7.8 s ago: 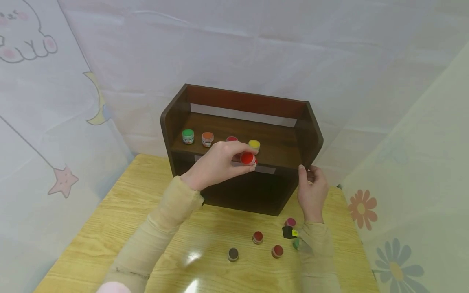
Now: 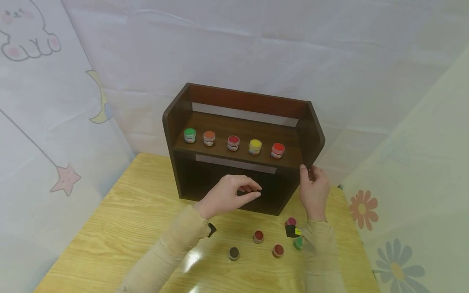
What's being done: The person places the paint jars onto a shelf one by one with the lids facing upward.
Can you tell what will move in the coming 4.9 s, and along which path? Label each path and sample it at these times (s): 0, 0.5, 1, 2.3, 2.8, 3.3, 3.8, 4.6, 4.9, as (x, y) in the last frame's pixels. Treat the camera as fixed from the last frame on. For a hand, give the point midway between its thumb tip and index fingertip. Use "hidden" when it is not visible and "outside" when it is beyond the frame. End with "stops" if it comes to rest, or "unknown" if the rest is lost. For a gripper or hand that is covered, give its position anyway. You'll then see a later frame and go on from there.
paint jar with black lid: (234, 254) (234, 254) (234, 254) (235, 254) (234, 247) (236, 231) (232, 221) (224, 203) (217, 196)
left hand: (265, 195) (254, 237) (245, 255) (239, 258) (238, 253) (243, 235) (240, 225) (234, 205) (228, 198)

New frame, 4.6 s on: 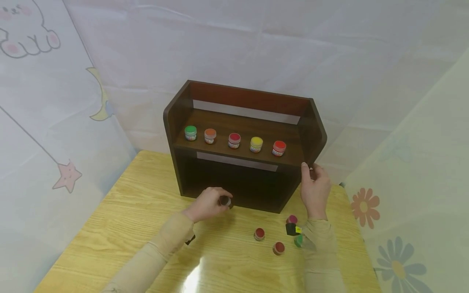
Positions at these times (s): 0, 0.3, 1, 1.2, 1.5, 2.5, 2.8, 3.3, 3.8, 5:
paint jar with black lid: (225, 201) (218, 193) (204, 175) (203, 172) (202, 171) (197, 185) hidden hidden hidden hidden
left hand: (235, 203) (229, 196) (214, 177) (213, 174) (212, 172) (201, 186) (199, 189) (199, 188) (200, 187) (221, 184)

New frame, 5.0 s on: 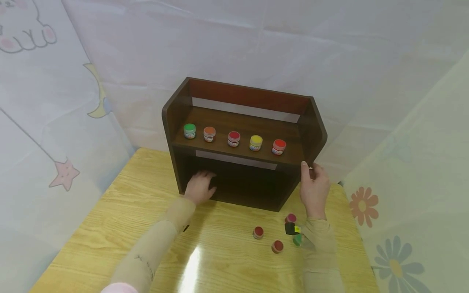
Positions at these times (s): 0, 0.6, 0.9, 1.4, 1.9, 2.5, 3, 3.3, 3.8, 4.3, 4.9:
paint jar with dark red lid: (258, 233) (258, 233) (258, 233) (258, 233) (258, 233) (259, 233) (259, 233) (258, 232) (257, 229) (255, 225) (248, 218)
left hand: (220, 182) (232, 187) (244, 192) (264, 217) (270, 233) (266, 236) (267, 236) (267, 233) (267, 231) (265, 228) (258, 220)

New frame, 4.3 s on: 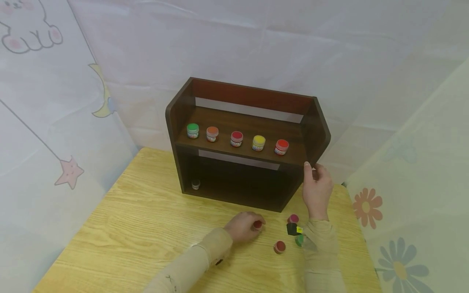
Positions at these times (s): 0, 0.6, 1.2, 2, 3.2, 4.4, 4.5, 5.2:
paint jar with dark red lid: (257, 225) (250, 218) (237, 204) (218, 186) (210, 180) (212, 185) stops
left hand: (267, 228) (260, 220) (247, 207) (227, 188) (217, 182) (220, 184) (221, 182) (219, 168)

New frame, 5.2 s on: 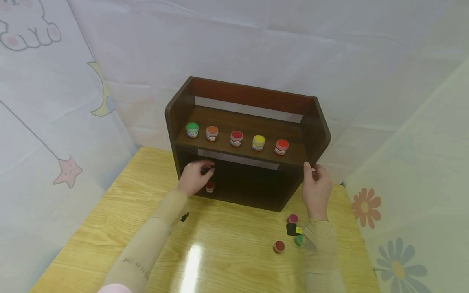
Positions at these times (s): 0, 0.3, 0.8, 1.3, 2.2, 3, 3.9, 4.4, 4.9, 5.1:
left hand: (218, 168) (215, 167) (207, 162) (187, 149) (179, 134) stops
right hand: (314, 164) (314, 164) (314, 164) (314, 165) (314, 165) (315, 169) (312, 188) (304, 201) (295, 217) (292, 222)

